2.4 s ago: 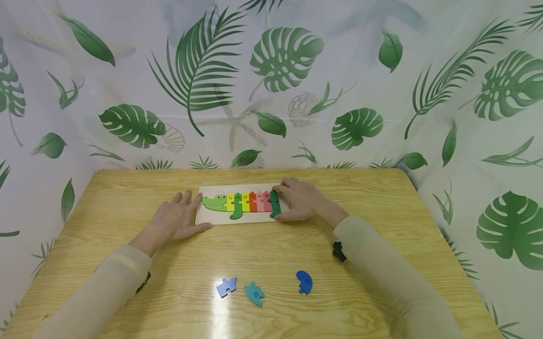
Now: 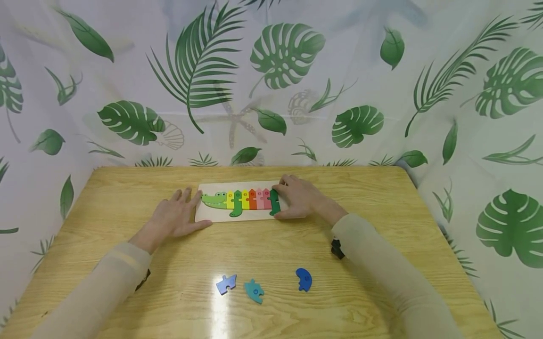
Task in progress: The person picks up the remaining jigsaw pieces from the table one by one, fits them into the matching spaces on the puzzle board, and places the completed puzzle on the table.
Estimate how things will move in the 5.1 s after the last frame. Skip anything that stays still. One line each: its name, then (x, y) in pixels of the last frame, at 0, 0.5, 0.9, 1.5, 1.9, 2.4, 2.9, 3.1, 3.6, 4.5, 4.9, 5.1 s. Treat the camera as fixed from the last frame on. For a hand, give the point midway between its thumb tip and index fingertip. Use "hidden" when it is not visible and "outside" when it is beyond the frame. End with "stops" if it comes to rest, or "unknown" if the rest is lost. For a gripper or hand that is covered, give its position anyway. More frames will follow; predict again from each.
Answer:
right hand: (281, 199) (280, 200) (277, 206) (269, 219) (261, 233) (251, 247) (242, 262) (240, 265) (239, 269) (241, 272) (243, 267) (242, 267)

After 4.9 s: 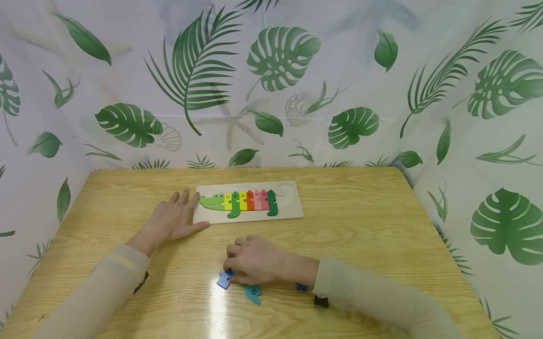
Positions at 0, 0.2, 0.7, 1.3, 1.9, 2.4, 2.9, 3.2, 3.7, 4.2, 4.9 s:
light blue puzzle piece: (225, 279) (226, 278) (229, 272) (230, 270) (230, 271) (230, 271) (231, 271) (230, 269) (233, 269) (238, 260) (245, 244)
right hand: (241, 268) (240, 268) (241, 262) (242, 260) (244, 262) (243, 262) (243, 262) (243, 261) (246, 260) (249, 252) (256, 238)

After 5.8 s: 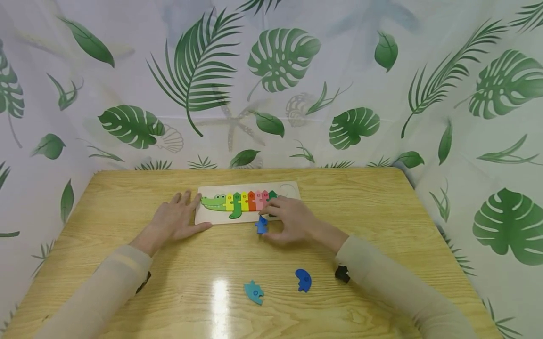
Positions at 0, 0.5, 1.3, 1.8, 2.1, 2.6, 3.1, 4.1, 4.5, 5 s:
light blue puzzle piece: (261, 225) (271, 215) (279, 206) stops
right hand: (271, 221) (278, 212) (286, 203) (289, 201) stops

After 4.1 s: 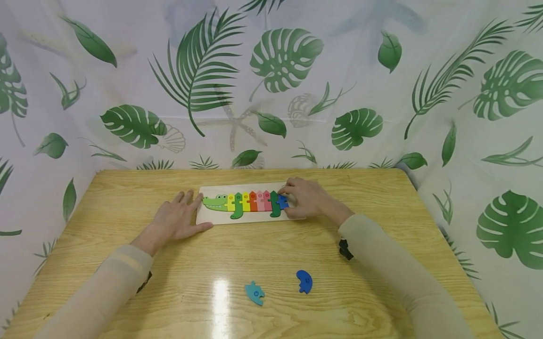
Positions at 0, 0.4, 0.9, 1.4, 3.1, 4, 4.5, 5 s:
right hand: (290, 200) (289, 200) (289, 199) (289, 199) (287, 208) (280, 231) (274, 247) (266, 263)

